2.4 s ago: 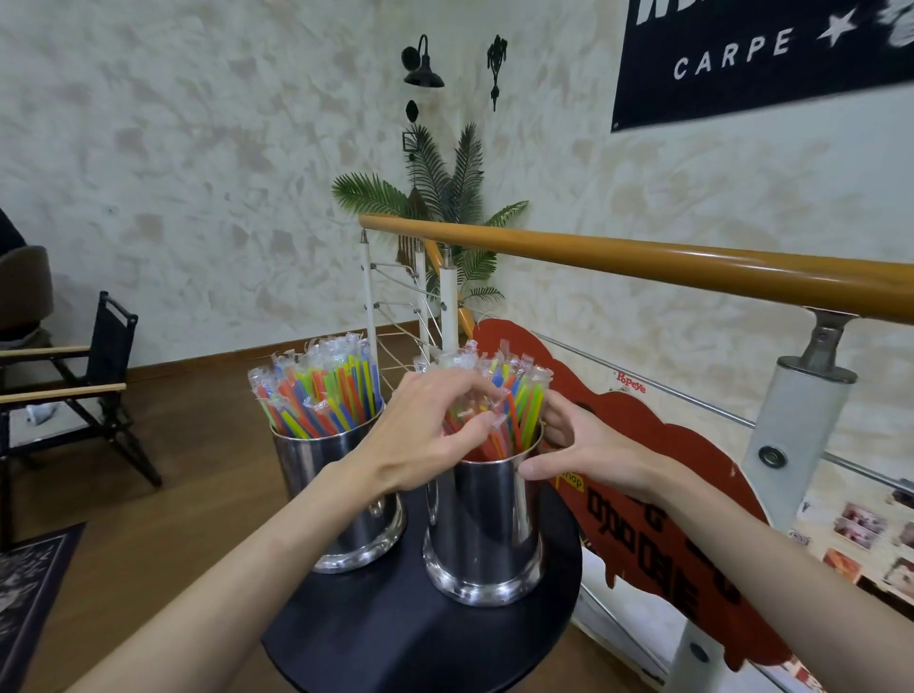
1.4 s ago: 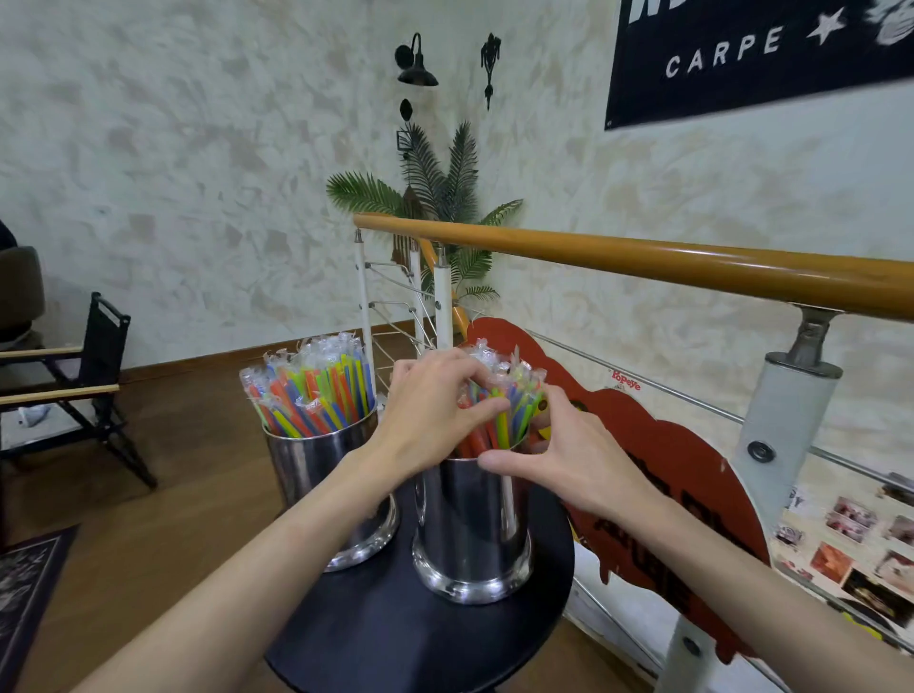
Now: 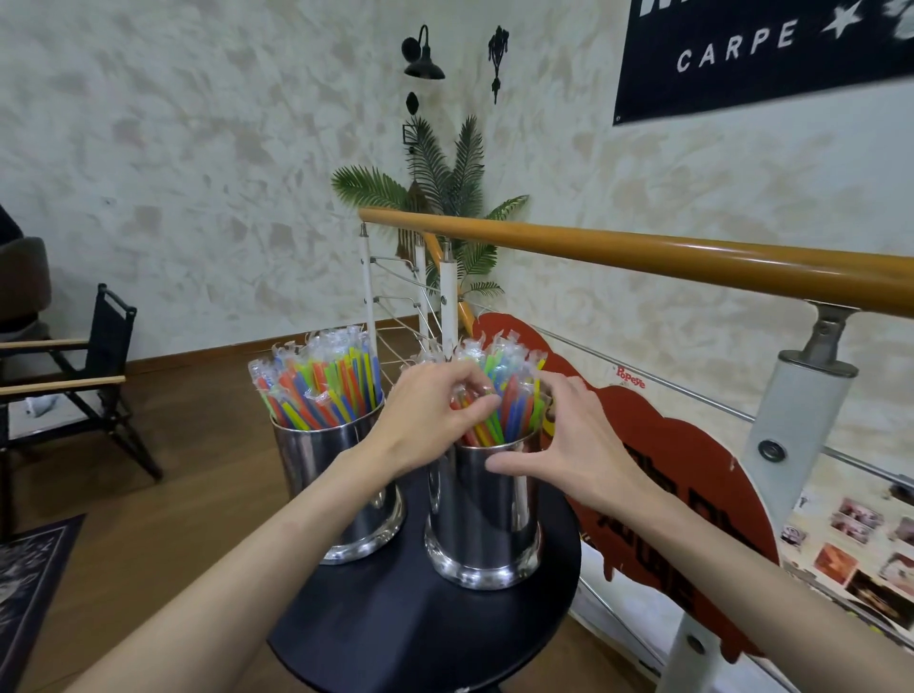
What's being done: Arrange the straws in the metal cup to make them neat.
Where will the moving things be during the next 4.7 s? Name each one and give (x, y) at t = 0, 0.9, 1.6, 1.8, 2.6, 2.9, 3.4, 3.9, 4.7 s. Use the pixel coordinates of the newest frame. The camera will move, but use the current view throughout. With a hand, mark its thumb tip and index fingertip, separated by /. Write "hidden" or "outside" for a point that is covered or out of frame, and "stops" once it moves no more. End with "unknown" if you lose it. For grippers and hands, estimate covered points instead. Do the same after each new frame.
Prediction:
left hand: (503, 393)/(491, 397) (489, 418)/(497, 387) (495, 392)/(487, 399) (494, 396)/(485, 393) (520, 397)/(507, 377) (525, 386)/(513, 382) (498, 392)/(489, 391) (492, 410)/(500, 362) (513, 384)/(491, 394)
right hand: (481, 462)/(522, 374) (478, 459)/(508, 396) (492, 426)/(491, 391) (512, 403)/(499, 388) (506, 395)/(500, 383) (499, 410)/(504, 400) (500, 473)/(494, 395) (485, 468)/(501, 389) (488, 464)/(507, 395)

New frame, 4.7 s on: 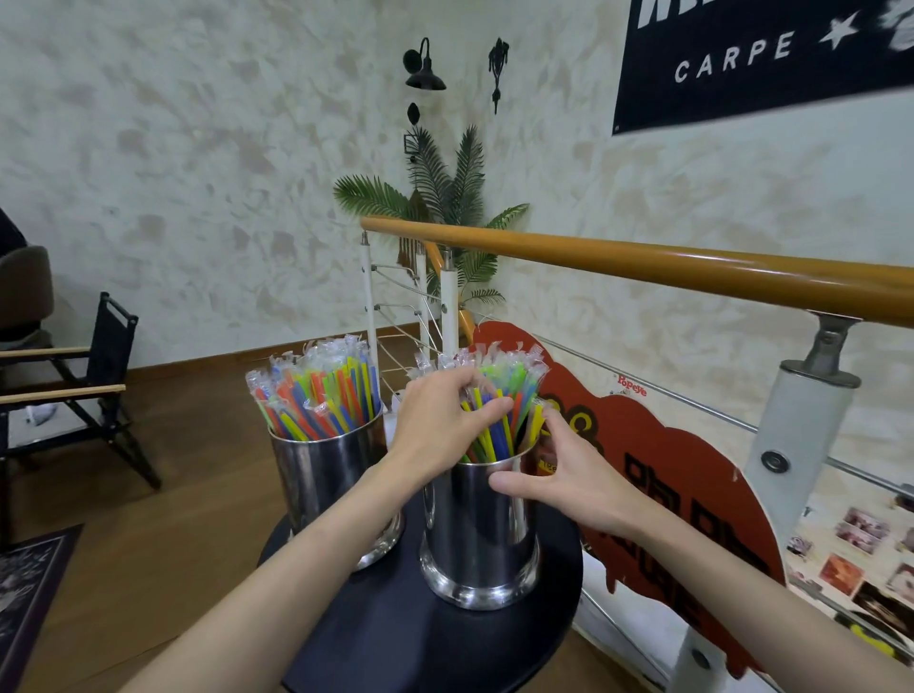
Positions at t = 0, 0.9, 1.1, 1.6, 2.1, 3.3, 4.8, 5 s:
bunch of colorful wrapped straws: (497, 406) (496, 404) (492, 405) (488, 405) (492, 410) (475, 412) (484, 411) (485, 411)
yellow straw: hidden hidden hidden hidden hidden (493, 419) (490, 339) (478, 356)
left hand: (514, 394)/(492, 405) (500, 393)/(487, 394) (490, 398)/(475, 387) (490, 410)/(479, 374) (497, 395)/(478, 382) (499, 374)/(479, 380) (457, 406)/(463, 407) (460, 406)/(461, 399)
right hand: (488, 476)/(507, 405) (486, 476)/(517, 412) (481, 477)/(515, 410) (506, 482)/(494, 392) (493, 487)/(497, 399) (483, 423)/(497, 416) (500, 329)/(489, 305) (497, 317)/(488, 301)

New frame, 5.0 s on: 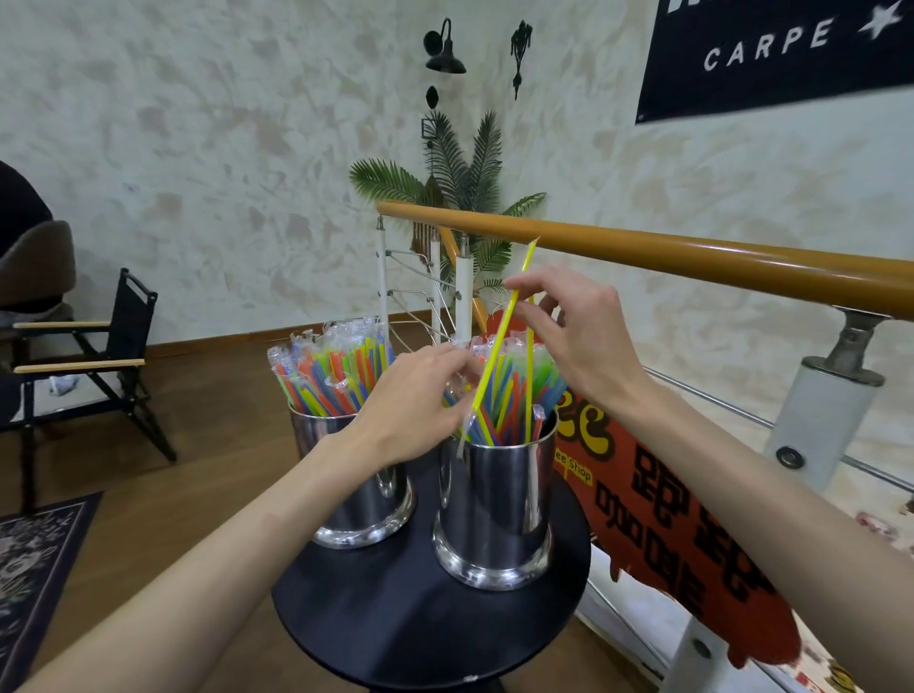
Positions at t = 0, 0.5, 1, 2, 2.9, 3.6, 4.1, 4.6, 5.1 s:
yellow straw: (498, 340) (505, 292) (489, 371) hidden hidden hidden hidden hidden hidden
left hand: (478, 389)/(479, 382) (479, 387)/(478, 367) (485, 309)/(476, 276) (497, 381)/(490, 375) (480, 384)/(504, 352) (536, 427)/(505, 405) (514, 421)/(521, 420) (516, 373)/(500, 398) (528, 360)/(507, 343)
right hand: (519, 302)/(511, 285) (496, 323)/(499, 329) (479, 370)/(486, 360) (555, 358)/(555, 366) (561, 371)/(557, 372) (547, 393)/(547, 402) (527, 374)/(534, 367) (544, 339)/(529, 344) (527, 312)/(517, 322)

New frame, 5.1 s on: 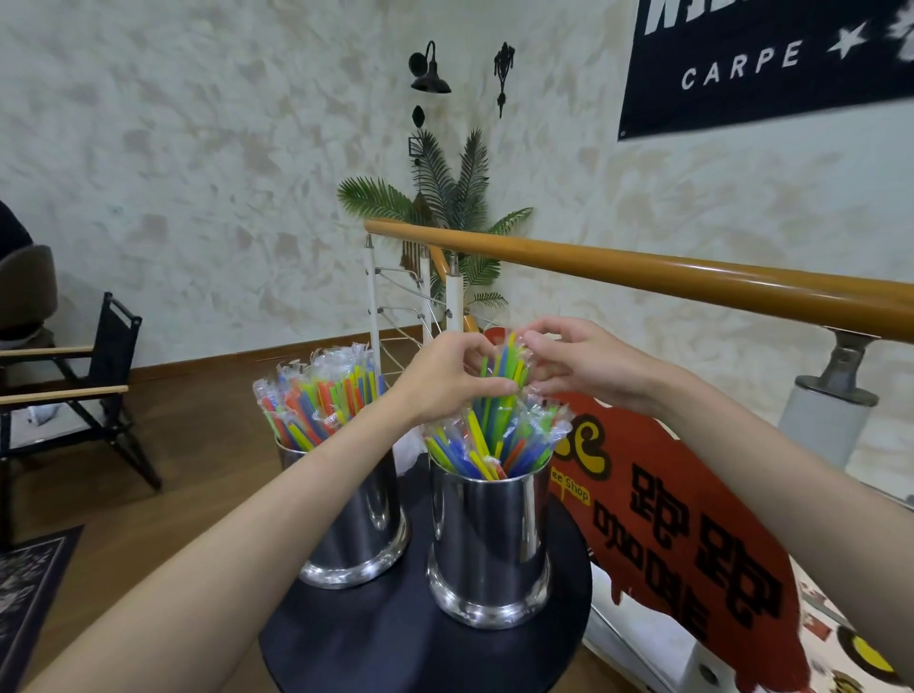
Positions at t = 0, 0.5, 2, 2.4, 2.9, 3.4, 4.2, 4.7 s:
blue straw: hidden hidden hidden hidden (502, 400) (506, 374) (565, 266) (490, 358)
left hand: (521, 387)/(500, 369) (513, 385)/(495, 382) (516, 388)/(504, 385) (530, 385)/(497, 383) (521, 396)/(499, 388) (512, 388)/(494, 396) (495, 383)/(486, 385) (496, 322)/(493, 327)
right hand: (518, 339)/(509, 348) (512, 383)/(514, 358) (519, 393)/(524, 362) (527, 373)/(523, 353) (505, 362)/(509, 363) (506, 352)/(524, 329) (519, 300)/(516, 316) (471, 407)/(520, 419)

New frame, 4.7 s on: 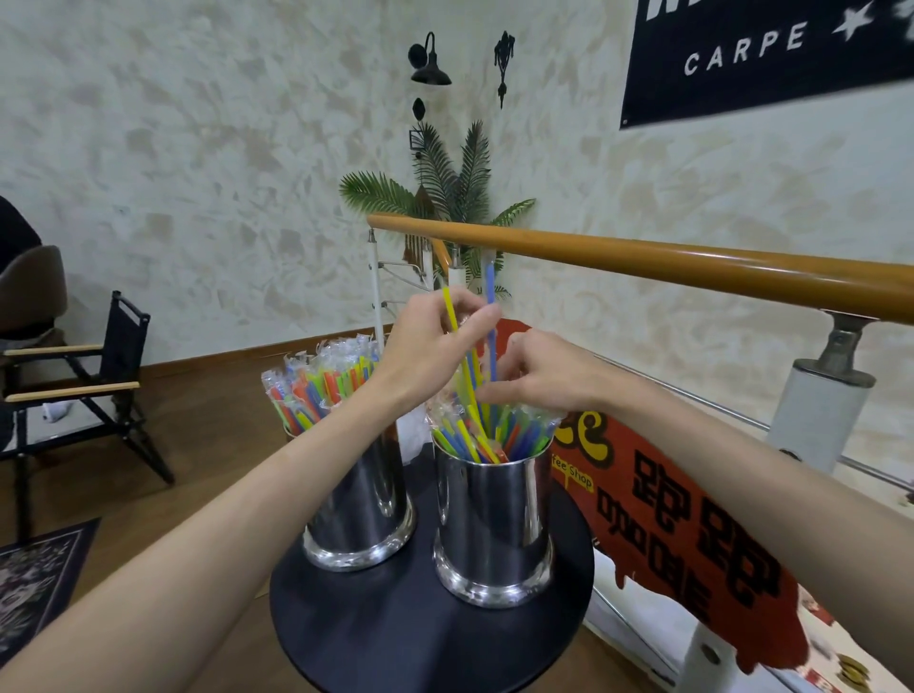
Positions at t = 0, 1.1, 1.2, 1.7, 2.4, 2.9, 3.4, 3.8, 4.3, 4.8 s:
bunch of colorful wrapped straws: (493, 419) (496, 412) (496, 410) (495, 398) (495, 406) stops
blue straw: hidden hidden hidden hidden hidden hidden (515, 418) (520, 380) (518, 322) (517, 312)
left hand: (496, 310)/(493, 315) (495, 338)/(511, 335) (493, 350)/(501, 361) (510, 405)/(483, 333) (479, 370)/(487, 355) (508, 377)/(494, 375) (505, 376)/(498, 380) (507, 386)/(496, 334) (525, 360)/(519, 378) (491, 333)/(508, 354)
right hand: (474, 393)/(521, 405) (520, 421)/(532, 399) (516, 397)/(531, 389) (500, 370)/(510, 351) (523, 380)/(513, 358) (516, 387)/(517, 376) (506, 397)/(519, 393) (515, 340)/(523, 336) (523, 269)/(536, 256) (525, 298)/(520, 281)

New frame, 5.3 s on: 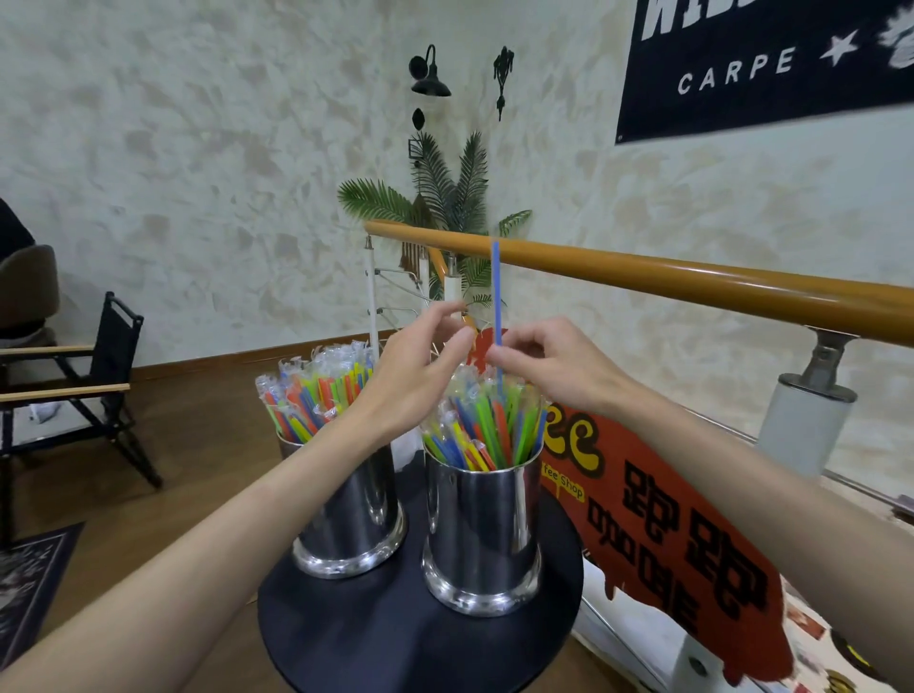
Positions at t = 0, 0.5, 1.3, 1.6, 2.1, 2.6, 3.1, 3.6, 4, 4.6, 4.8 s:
left hand: (468, 330)/(468, 301) (474, 346)/(482, 342) (540, 445)/(503, 360) (521, 419)/(503, 381) (507, 418)/(501, 383) (491, 417)/(493, 381) (471, 398)/(490, 336) (508, 431)/(486, 350) (486, 437)/(486, 392) (482, 432)/(488, 379) (486, 437)/(480, 343)
right hand: (485, 347)/(493, 370) (535, 319)/(520, 329) (525, 450)/(509, 391) (518, 430)/(525, 423) (505, 418)/(516, 428) (502, 426)/(508, 429) (487, 400)/(502, 378) (484, 418)/(484, 401) (559, 381)/(534, 360) (542, 476)/(507, 395) (537, 479)/(509, 392)

